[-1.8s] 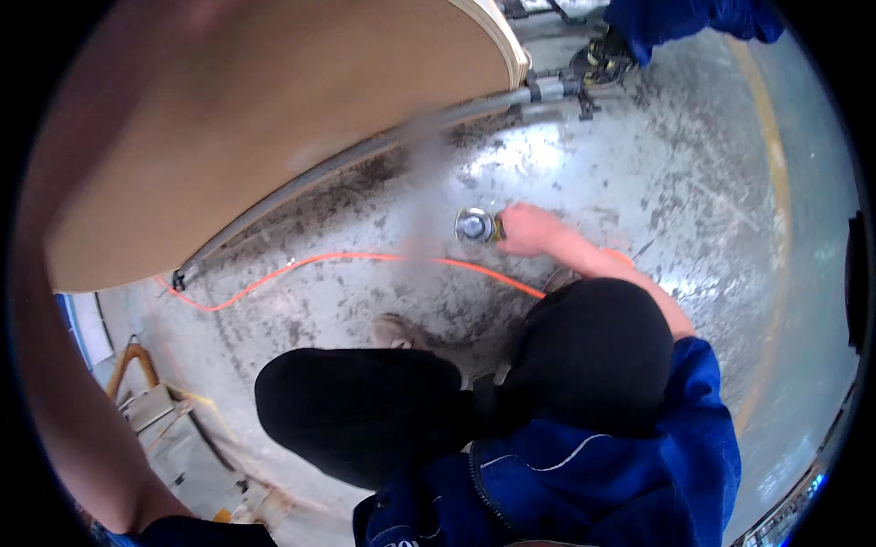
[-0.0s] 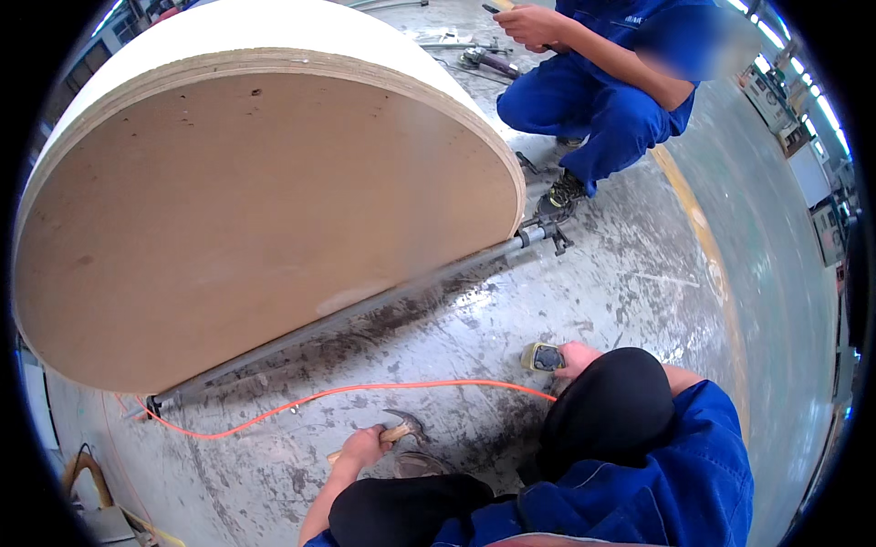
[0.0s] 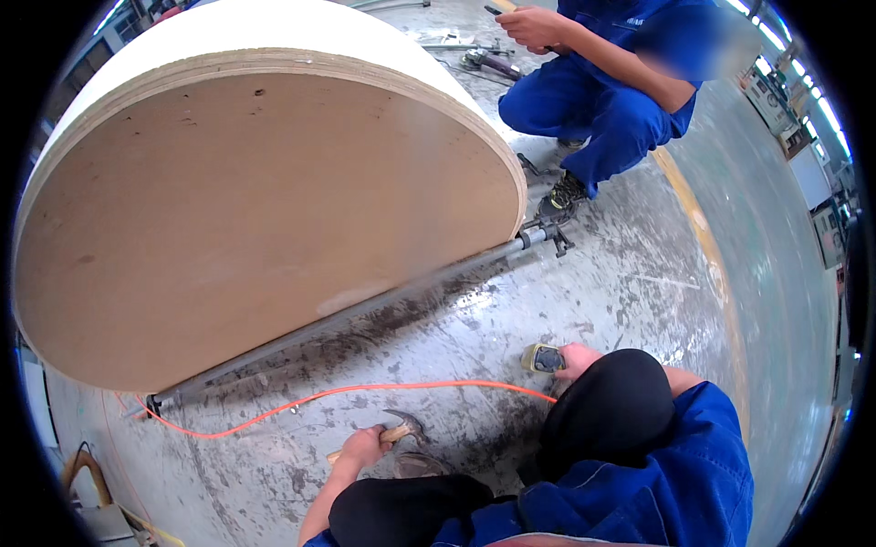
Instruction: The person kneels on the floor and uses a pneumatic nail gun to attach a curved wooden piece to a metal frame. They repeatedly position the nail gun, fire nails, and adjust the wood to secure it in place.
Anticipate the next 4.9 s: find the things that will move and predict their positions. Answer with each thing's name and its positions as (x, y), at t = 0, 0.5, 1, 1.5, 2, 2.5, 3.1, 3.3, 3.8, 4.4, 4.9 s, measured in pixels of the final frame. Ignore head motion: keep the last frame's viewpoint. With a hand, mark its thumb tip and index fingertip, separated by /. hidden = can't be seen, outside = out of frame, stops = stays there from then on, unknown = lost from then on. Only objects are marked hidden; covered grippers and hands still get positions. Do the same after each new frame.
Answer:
yellow-green pneumatic nail gun: (547, 358) (546, 356) (548, 358) (546, 356) (545, 357) (545, 357) (548, 356) (548, 355) (549, 355) (644, 168) (603, 25)
claw hammer with wooden handle: (391, 435) (389, 436) (391, 437) (390, 437) (386, 436) (373, 432) (377, 430) (375, 434) (375, 434) (398, 507) (398, 507)
left hand: (391, 447)/(383, 434) (391, 448)/(383, 434) (394, 446)/(385, 435) (393, 446)/(386, 436) (390, 443)/(380, 432) (378, 439)/(366, 433) (380, 440)/(370, 431) (380, 441)/(370, 433) (381, 442)/(369, 433) (521, 296)/(501, 211) (468, 13)/(495, 7)
right hand: (558, 377)/(559, 363) (559, 375)/(561, 363) (558, 375)/(560, 363) (558, 374)/(561, 362) (558, 374)/(558, 361) (557, 373)/(558, 362) (559, 372)/(562, 361) (559, 372)/(562, 361) (558, 372)/(563, 361) (654, 174)/(631, 169) outside

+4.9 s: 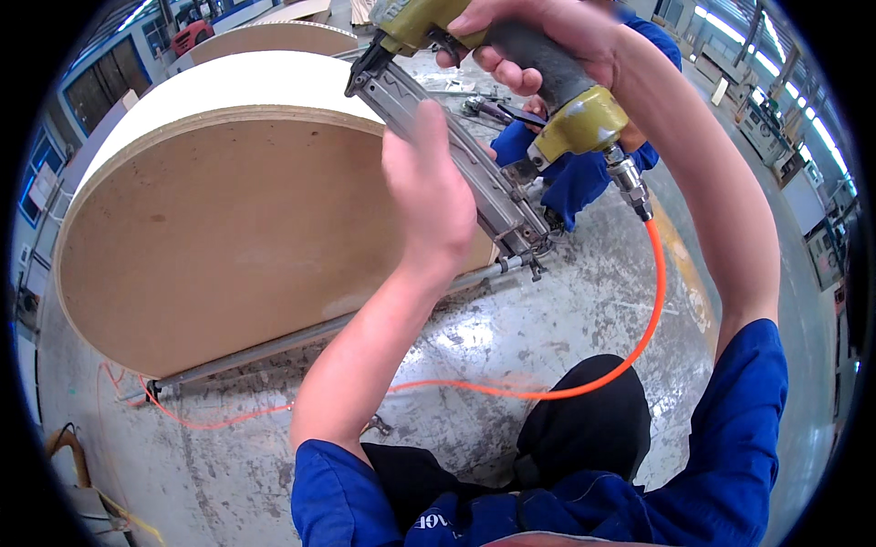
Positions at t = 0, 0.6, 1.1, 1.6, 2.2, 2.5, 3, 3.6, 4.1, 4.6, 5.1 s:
yellow-green pneumatic nail gun: (500, 96) (484, 99) (485, 98) (529, 232) (512, 344) (466, 376) (455, 385) stops
claw hammer with wooden handle: (372, 425) (372, 425) (372, 425) (372, 425) (353, 349) (355, 39) outside (380, 43) (243, 11) outside (265, 253)
left hand: (424, 102)/(446, 90) (410, 108)/(431, 78) (404, 104)/(434, 97) (357, 415)/(335, 405) (330, 397)/(318, 359) (251, 112)/(279, 37) (255, 21)/outside (286, 60)/(329, 18) (185, 62)/(215, 9) (146, 44)/outside (264, 87)/(299, 42)
right hand: (457, 22)/(464, 42) (435, 34)/(441, 52) (436, 31)/(447, 53) (527, 254)/(524, 249) (523, 358)/(533, 355) (486, 383)/(485, 376) (477, 389)/(474, 380) (479, 390)/(477, 381) (483, 387)/(481, 382) (479, 390)/(478, 383) (486, 388)/(485, 385)

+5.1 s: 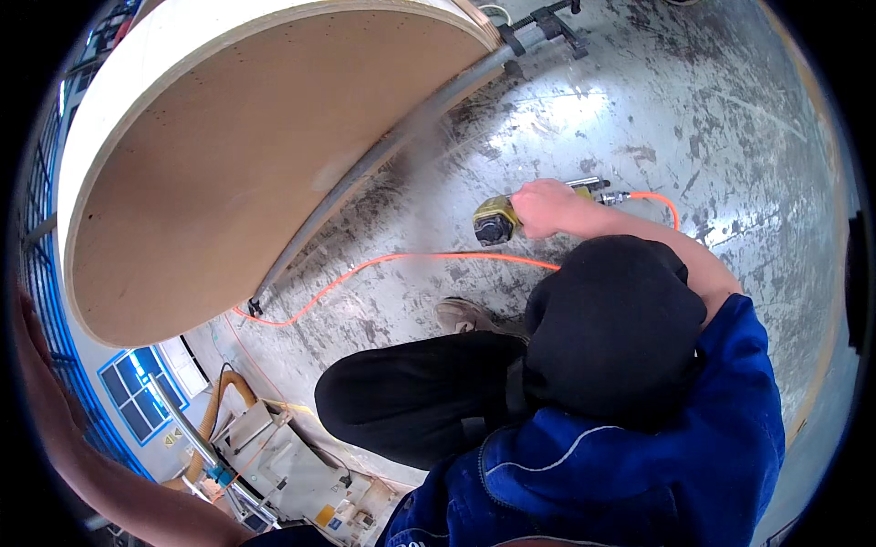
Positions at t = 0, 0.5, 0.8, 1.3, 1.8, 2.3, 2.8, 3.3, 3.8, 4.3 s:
yellow-green pneumatic nail gun: (502, 219) (520, 210) (589, 178) (604, 189) (602, 186) (602, 185) (598, 196) (597, 202) (582, 202) (582, 201)
claw hammer with wooden handle: (155, 292) (321, 292) (383, 292) (409, 294) (409, 290) (388, 282) (378, 288) (359, 297) stops
right hand: (534, 222)/(535, 215) (551, 213)/(552, 203) (605, 204)/(613, 190) (613, 215)/(616, 199) (610, 211)/(614, 195) (615, 214)/(619, 200) (604, 221)/(605, 203) (600, 219)/(602, 201) stops

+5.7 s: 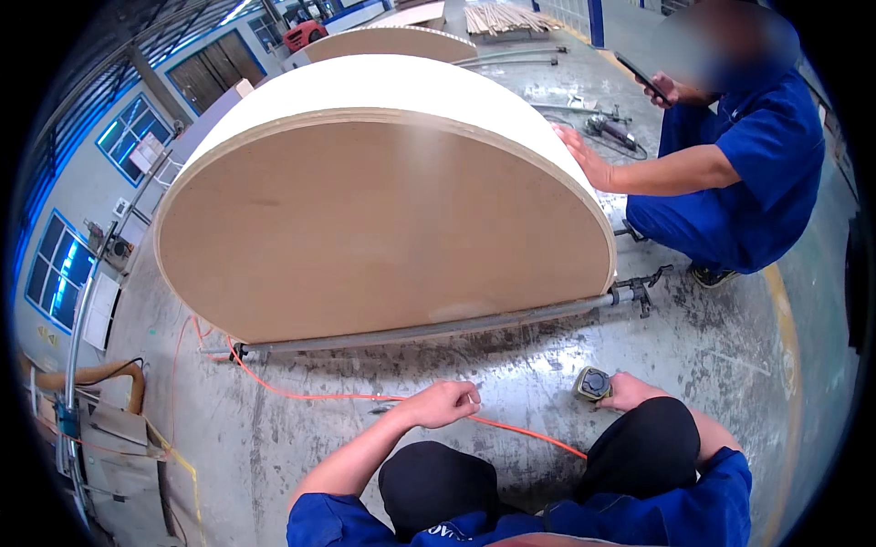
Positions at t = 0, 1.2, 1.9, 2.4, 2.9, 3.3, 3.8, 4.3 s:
yellow-green pneumatic nail gun: (594, 384) (509, 53) (524, 70) (520, 69) (525, 69) (512, 68) (495, 66) (485, 60)
left hand: (477, 406)/(474, 399) (415, 85)/(455, 40) (441, 96)/(480, 52) (444, 98)/(477, 46) (445, 94)/(484, 47) (422, 91)/(456, 33) (407, 83)/(440, 27) (409, 91)/(448, 48)
right hand: (601, 406)/(608, 396) outside/(465, 1) outside/(481, 26) outside/(475, 31) outside/(482, 31) outside/(477, 25) outside/(463, 21) outside/(439, 12)

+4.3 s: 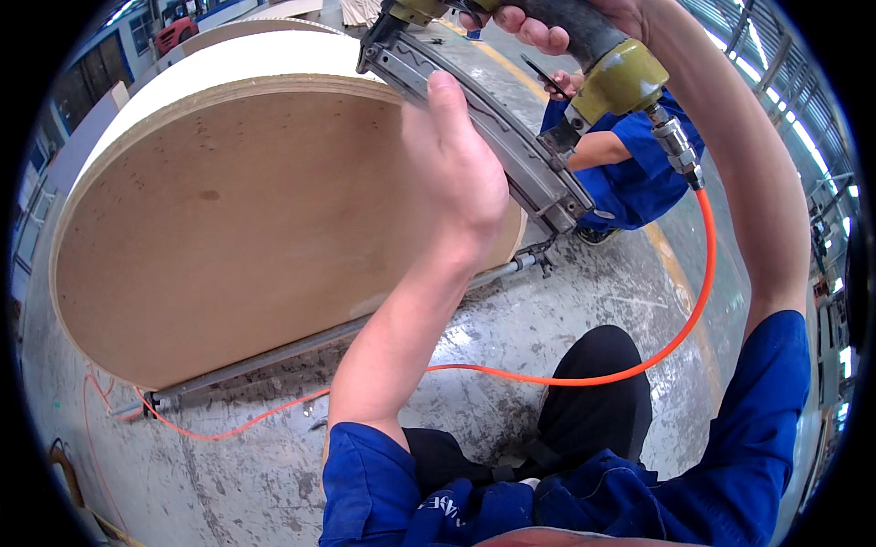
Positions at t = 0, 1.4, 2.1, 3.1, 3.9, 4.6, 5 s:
yellow-green pneumatic nail gun: (517, 66) (499, 41) (474, 38) (455, 35) (429, 34) (411, 35) (427, 28)
left hand: (437, 76)/(473, 44) (402, 53)/(445, 24) (378, 53)/(420, 27) (349, 47)/(399, 24) (323, 42)/(372, 21) (300, 46)/(350, 23) (316, 44)/(368, 31)
right hand: outside/(480, 9) outside outside outside outside outside outside

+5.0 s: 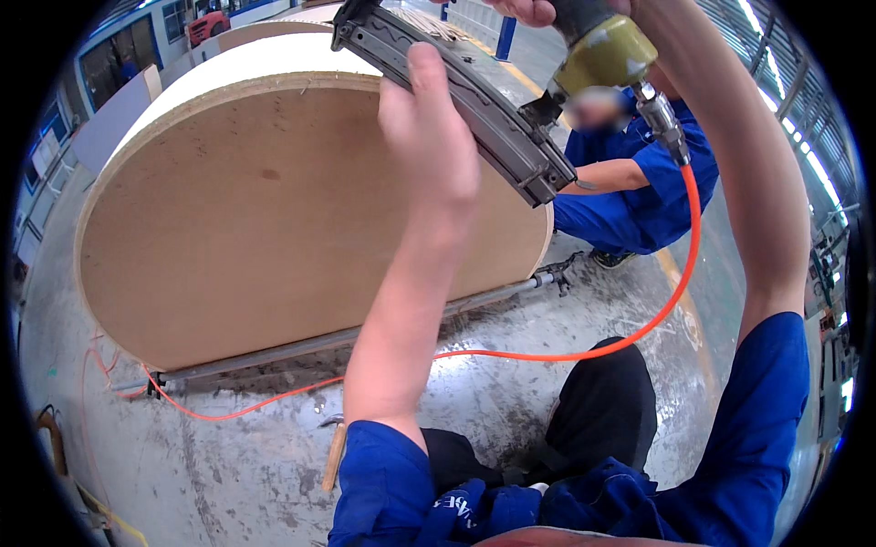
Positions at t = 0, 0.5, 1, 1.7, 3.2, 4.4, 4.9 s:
yellow-green pneumatic nail gun: (500, 57) (519, 57) outside outside (454, 25) (474, 26) (428, 24)
left hand: (410, 54)/(446, 51) (305, 99)/(303, 82) (300, 103)/(300, 89) (311, 110)/(307, 99) (381, 59)/(412, 51) (403, 54)/(435, 48) (353, 62)/(382, 47)
right hand: outside outside outside/(533, 4) outside/(485, 11) outside outside/(450, 6) outside

